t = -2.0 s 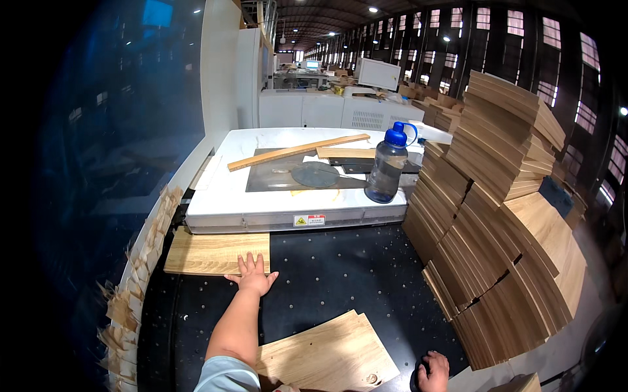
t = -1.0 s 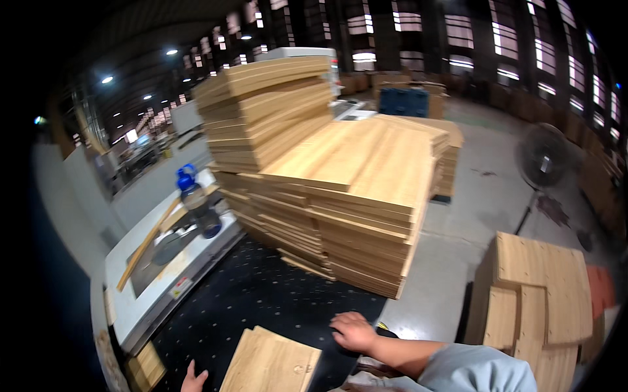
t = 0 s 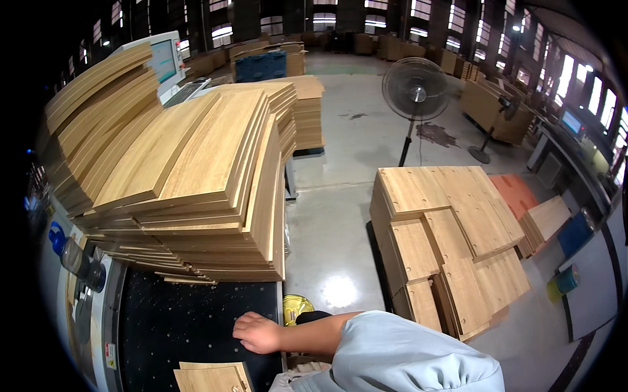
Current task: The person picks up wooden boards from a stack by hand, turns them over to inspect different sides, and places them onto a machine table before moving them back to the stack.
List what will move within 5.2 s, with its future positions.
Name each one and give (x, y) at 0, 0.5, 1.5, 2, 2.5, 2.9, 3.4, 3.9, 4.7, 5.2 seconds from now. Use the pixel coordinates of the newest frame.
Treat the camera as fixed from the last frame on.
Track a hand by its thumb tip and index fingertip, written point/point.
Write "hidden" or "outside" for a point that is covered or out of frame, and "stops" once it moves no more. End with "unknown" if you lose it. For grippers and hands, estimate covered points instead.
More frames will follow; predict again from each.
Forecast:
right hand: (245, 343)/(240, 338) (245, 343)/(242, 338) (248, 340)/(244, 338) (248, 339)/(242, 336) (250, 340)/(244, 337) (250, 341)/(243, 338) (251, 340)/(244, 337) (251, 336)/(245, 333) (214, 328)/(206, 325) (170, 197)/(167, 170)

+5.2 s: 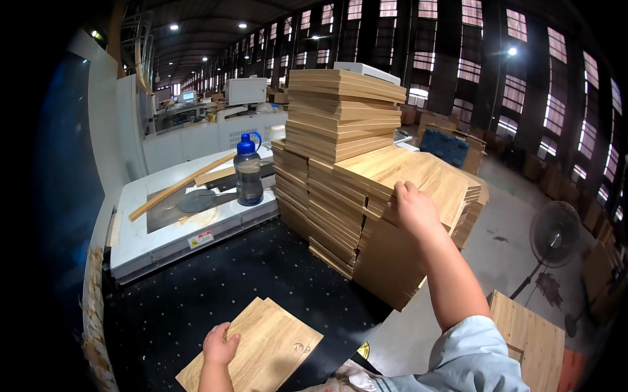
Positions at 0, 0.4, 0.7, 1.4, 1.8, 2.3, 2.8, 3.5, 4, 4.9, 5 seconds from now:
plain light oak board: (386, 167) (386, 166) (394, 171) (402, 172) (400, 172) (388, 168) (361, 186) (302, 252) (241, 332) stops
left hand: (238, 338)/(228, 326) (238, 338)/(228, 326) (237, 337)/(227, 326) (238, 337)/(228, 326) (238, 337)/(228, 326) (237, 338)/(228, 327) (246, 326)/(236, 312) (245, 313)/(254, 287) outside/(192, 368) (158, 380)/(157, 364) (158, 373)/(155, 356)
right hand: (394, 204)/(402, 189) (398, 194)/(403, 192) (411, 195)/(415, 197) (402, 210)/(419, 200) (402, 213)/(409, 203) (374, 186)/(373, 187) (346, 224)/(347, 212) (345, 364)/(328, 350) (303, 336)/(289, 315) (295, 346)/(281, 332) (299, 340)/(283, 323)

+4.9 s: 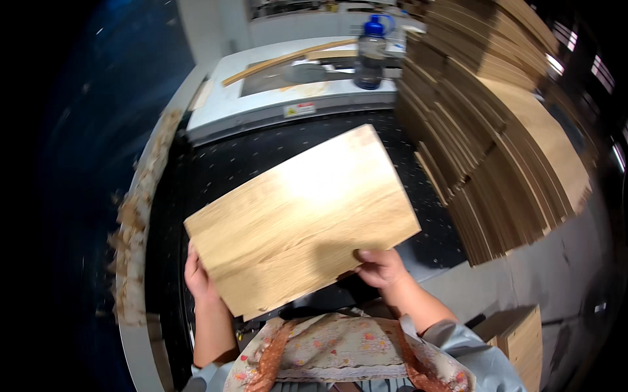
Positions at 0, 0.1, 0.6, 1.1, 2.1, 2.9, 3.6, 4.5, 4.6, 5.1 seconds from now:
plain light oak board: (304, 218) (307, 219) (315, 213) (312, 210) (304, 205) (323, 213) (312, 198) (303, 187) (304, 186) (307, 195)
left hand: (195, 246)/(203, 228) (198, 239)/(204, 220) (199, 241)/(207, 223) (195, 245)/(201, 226) (240, 246)/(211, 217) (260, 259)/(259, 238) (240, 235)/(246, 224) (192, 234)/(218, 218) (192, 233)/(218, 217) (202, 227)/(230, 215)
right hand: (363, 253)/(355, 232) (370, 248)/(361, 222) (359, 255)/(351, 225) (347, 258)/(338, 225) (392, 234)/(376, 201) (416, 196)/(381, 171) (373, 214)/(366, 197) (341, 233)/(328, 220) (341, 232)/(328, 220) (346, 230)/(338, 206)

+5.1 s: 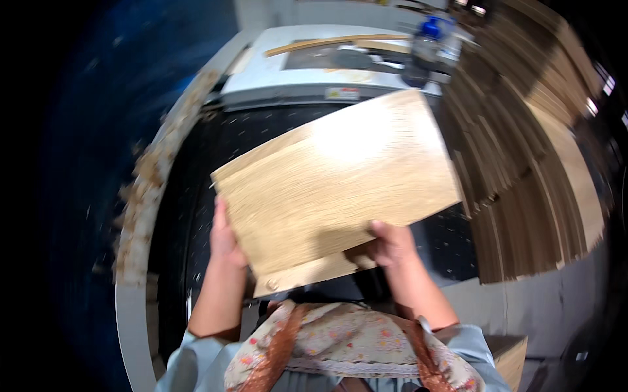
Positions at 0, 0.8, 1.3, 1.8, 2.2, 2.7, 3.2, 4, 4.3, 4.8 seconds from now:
light oak board with drilled holes: hidden hidden (215, 130) (215, 130) (333, 121) (285, 174) (290, 237) (321, 218) stops
plain light oak board: (339, 181) (335, 188) (342, 210) (358, 202) (385, 182) (387, 167) (315, 154) (288, 135) (292, 141) (264, 133)
left hand: (220, 196)/(252, 188) (239, 188)/(264, 184) (267, 206)/(275, 198) (275, 166)/(283, 165) (298, 149)/(299, 141) (271, 209)/(269, 208) (265, 294)/(265, 291) (310, 187)/(314, 167) (338, 172)/(342, 148) (291, 156)/(295, 138)
right hand: (373, 224)/(367, 198) (393, 216)/(376, 196) (385, 234)/(375, 215) (405, 232)/(390, 214) (430, 222)/(421, 204) (445, 212)/(432, 193) (345, 156)/(340, 151) (423, 214)/(428, 204) (425, 254)/(436, 238) (427, 253)/(437, 241)

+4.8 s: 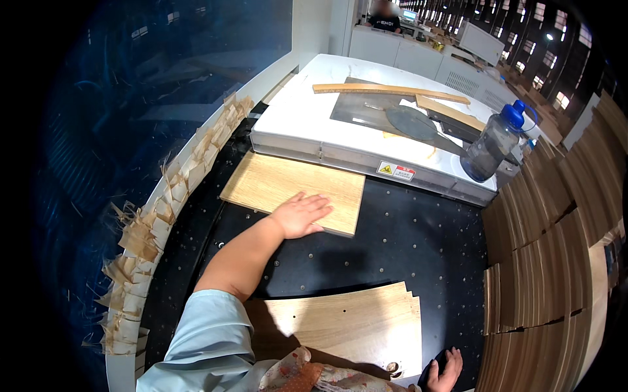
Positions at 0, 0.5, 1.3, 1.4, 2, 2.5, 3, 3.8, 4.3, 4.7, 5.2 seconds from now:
light oak board with drilled holes: (339, 330) (339, 330) (339, 330) (339, 330) (339, 330) (339, 330) (327, 341) (389, 387) (400, 384) (388, 367) (392, 366)
small pile of drilled oak boards: (347, 336) (347, 336) (347, 336) (347, 336) (347, 336) (347, 336) (331, 345) (386, 385) (403, 371) (389, 359) (396, 357)
plain light oak board: (294, 192) (277, 181) (278, 179) (278, 179) (279, 181) (281, 182) (281, 182) hidden hidden hidden hidden
left hand: (320, 228)/(329, 207) (342, 227)/(330, 198) (340, 217)/(329, 192) (340, 218)/(328, 193) (339, 218)/(326, 193) (292, 223)/(287, 204) (244, 333)/(233, 305) (324, 359)/(329, 330) (282, 350)/(287, 305) (275, 346)/(276, 302) (276, 330)/(281, 294)
right hand: (437, 363)/(449, 351) (437, 362)/(449, 351) (438, 362)/(450, 351) (437, 362)/(449, 351) (433, 363)/(445, 354) (434, 358)/(444, 349) (406, 338)/(420, 320) outside/(432, 389) (442, 390)/(469, 356) (420, 385)/(443, 351) outside/(437, 368)

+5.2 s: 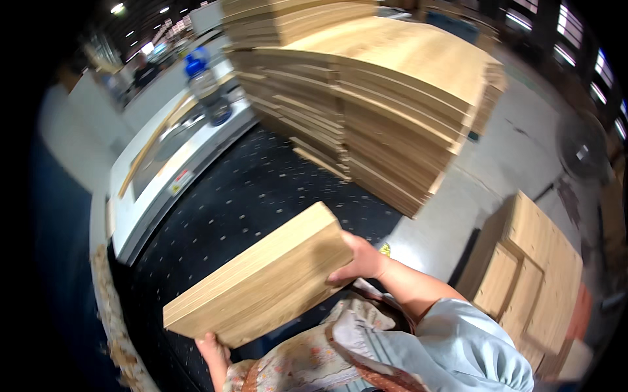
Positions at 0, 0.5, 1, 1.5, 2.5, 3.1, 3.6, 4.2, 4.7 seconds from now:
light oak board with drilled holes: (267, 284) (418, 302) (503, 276) (498, 300) (502, 341) hidden hidden hidden hidden
small pile of drilled oak boards: (262, 276) (414, 300) (500, 277) (494, 302) (499, 343) hidden hidden hidden hidden
plain light oak board: (432, 57) (432, 57) (432, 57) (432, 57) (432, 57) (432, 57) (418, 58) (441, 62) (404, 127)
left hand: (209, 335)/(202, 315) (318, 271)/(318, 256) (365, 286)/(370, 269) (317, 294)/(309, 288) (312, 303)/(312, 298) (281, 353)/(262, 343) (286, 334)/(268, 322) (288, 335)/(277, 324) (280, 298)/(291, 265)
right hand: (331, 279)/(325, 247) (460, 326)/(452, 298) (500, 324)/(501, 315) (492, 326)/(494, 326) (487, 345)/(487, 347) (466, 224)/(455, 210) (458, 111)/(456, 95) (486, 116)/(486, 96) (407, 243)/(392, 243)

